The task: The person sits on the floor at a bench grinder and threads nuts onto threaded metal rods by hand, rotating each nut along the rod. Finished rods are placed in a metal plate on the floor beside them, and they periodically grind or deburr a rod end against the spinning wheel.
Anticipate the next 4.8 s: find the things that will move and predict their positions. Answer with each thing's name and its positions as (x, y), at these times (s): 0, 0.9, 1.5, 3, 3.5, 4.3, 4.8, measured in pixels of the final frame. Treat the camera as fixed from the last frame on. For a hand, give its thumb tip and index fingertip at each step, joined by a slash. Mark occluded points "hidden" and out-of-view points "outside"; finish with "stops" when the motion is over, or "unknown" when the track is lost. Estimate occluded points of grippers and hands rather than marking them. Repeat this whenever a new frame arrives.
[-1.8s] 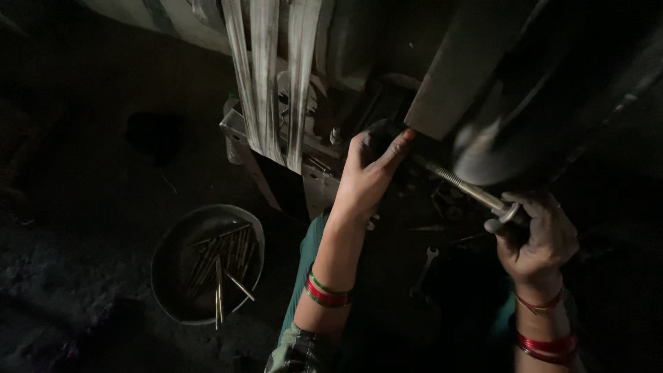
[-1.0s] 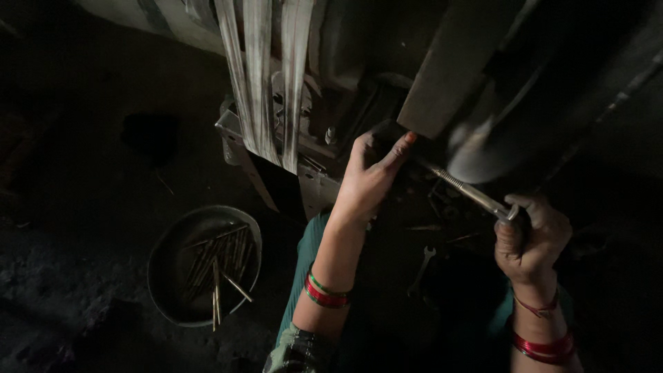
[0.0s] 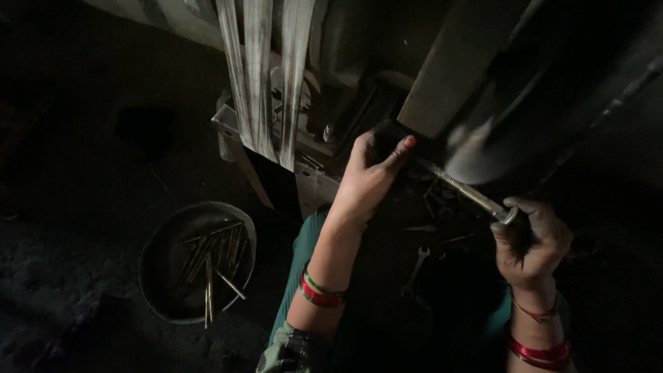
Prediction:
long threaded metal bolt: (467, 191) (463, 185) (466, 187) (461, 179) (464, 183) (454, 177) (445, 170)
left hand: (406, 143)/(398, 136) (412, 146)/(411, 142) (421, 135)/(420, 144) (405, 133)/(399, 127) (404, 136)/(397, 128) (397, 129)/(388, 119) (380, 123)/(371, 114)
right hand: (499, 223)/(506, 197) (493, 211)/(511, 195) (496, 226)/(515, 203) (481, 208)/(503, 184) (490, 214)/(504, 189) (480, 208)/(487, 198) (473, 188)/(476, 193)

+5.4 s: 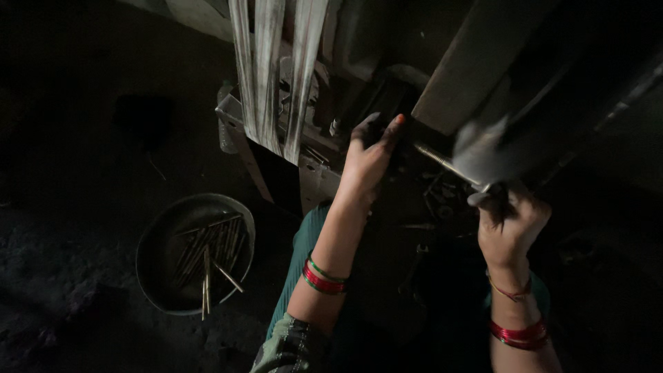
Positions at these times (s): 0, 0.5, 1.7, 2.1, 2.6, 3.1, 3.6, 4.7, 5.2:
long threaded metal bolt: (451, 168) (452, 175) (451, 162) (451, 159) (450, 156) (450, 155) (450, 154) (452, 166) (456, 209)
left hand: (397, 119)/(378, 115) (399, 131)/(397, 121) (393, 120)/(377, 117) (392, 118)/(377, 117) (394, 117)/(379, 118) (395, 114)/(386, 118) (394, 117)/(382, 118) (405, 115)/(407, 111) (391, 174)/(393, 125)
right hand: (476, 188)/(475, 192) (468, 216)/(526, 210) (488, 183)/(504, 173) (489, 178)/(503, 169) (488, 173)/(496, 178) (491, 174)/(500, 176) (493, 171)/(496, 185) (485, 202)/(510, 196) (499, 246)/(517, 233)

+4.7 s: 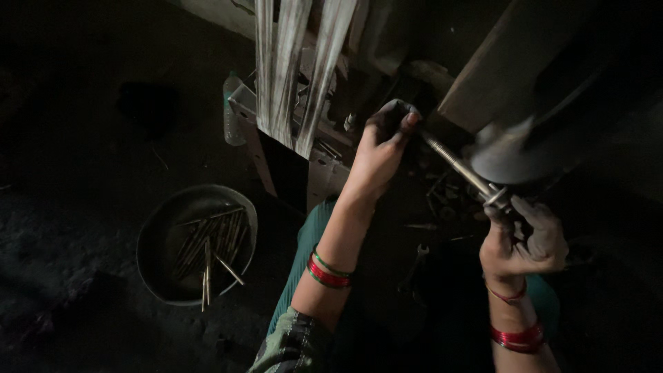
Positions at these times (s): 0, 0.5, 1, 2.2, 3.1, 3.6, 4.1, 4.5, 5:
long threaded metal bolt: (460, 167) (464, 210) (464, 207) (469, 196) (479, 207) (478, 206) (467, 196) (479, 201) (475, 197)
left hand: (415, 114)/(416, 110) (400, 172)/(404, 123) (410, 186)/(412, 169) (490, 210)/(498, 217) (504, 225)/(509, 238) (504, 224)/(514, 235) (489, 210)/(497, 219) (503, 221)/(517, 225) (502, 210)/(513, 221)
right hand: (492, 205)/(516, 200) (505, 248)/(524, 236) (482, 225)/(493, 217) (496, 218)/(501, 215) (510, 238)/(510, 232) (513, 236)/(512, 232) (499, 224)/(494, 221) (510, 232)/(505, 231) (504, 226)/(514, 223)

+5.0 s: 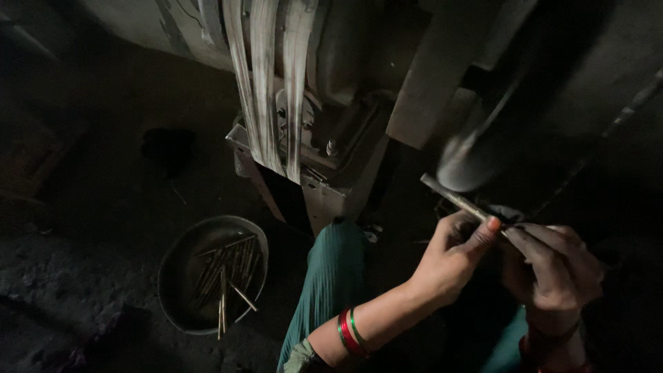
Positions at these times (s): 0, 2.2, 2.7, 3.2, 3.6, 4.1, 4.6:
long threaded metal bolt: (470, 207) hidden (493, 205) (479, 203) (481, 205) (483, 210) (468, 201)
left hand: (496, 218)/(511, 228) (498, 163)/(505, 173) (521, 217)/(528, 236) (504, 214)/(517, 225) (510, 218)/(521, 231) (506, 219)/(517, 234) (487, 204)/(494, 219)

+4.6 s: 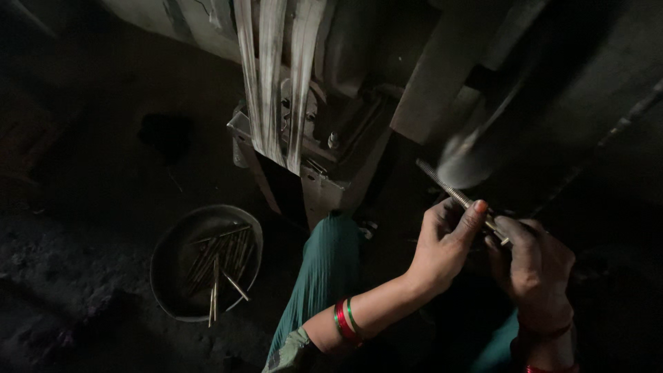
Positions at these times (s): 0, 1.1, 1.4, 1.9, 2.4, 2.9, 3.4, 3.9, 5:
long threaded metal bolt: (463, 201) (482, 215) (473, 209) (480, 215) (472, 207) (485, 217) (476, 205) (493, 212) (491, 210)
left hand: (482, 205)/(487, 220) (503, 222)/(506, 238) (493, 217)/(496, 234) (501, 225)/(509, 237) (490, 212)/(496, 223) (504, 223)/(508, 234) (506, 213)/(501, 229) (515, 219)/(513, 233) (515, 217)/(509, 234)
right hand: (489, 232)/(504, 217) (519, 254)/(528, 239) (507, 248)/(517, 232) (521, 259)/(529, 243) (506, 243)/(512, 228) (520, 253)/(529, 240) (507, 232)/(527, 226) (530, 244)/(542, 232) (525, 246)/(540, 235)

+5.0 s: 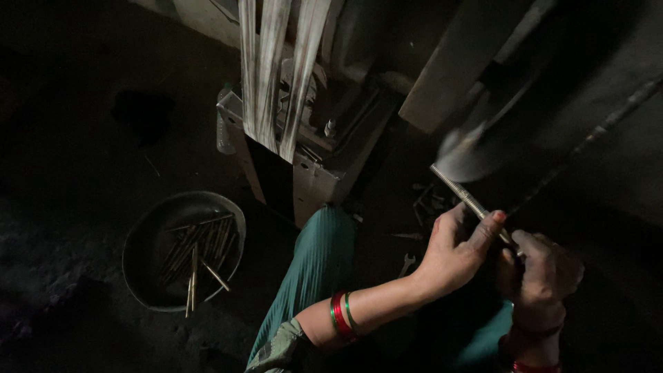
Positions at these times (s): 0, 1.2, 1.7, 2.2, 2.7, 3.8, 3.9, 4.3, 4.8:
long threaded metal bolt: (477, 207) (464, 198) (475, 206) (468, 203) (479, 215) (472, 194) (474, 196) (492, 210) (489, 208)
left hand: (501, 214)/(493, 231) (486, 204)/(486, 214) (498, 212)/(495, 225) (488, 212)/(491, 216) (500, 225)/(501, 228) (498, 201)/(497, 214) (500, 202)/(499, 214) (523, 221)/(521, 228) (517, 215)/(511, 227)
right hand: (507, 242)/(520, 233) (493, 234)/(510, 218) (501, 243)/(517, 232) (497, 242)/(495, 234) (501, 263)/(514, 255) (516, 228)/(519, 221) (520, 230)/(519, 225) (565, 240)/(545, 242) (557, 228)/(531, 247)

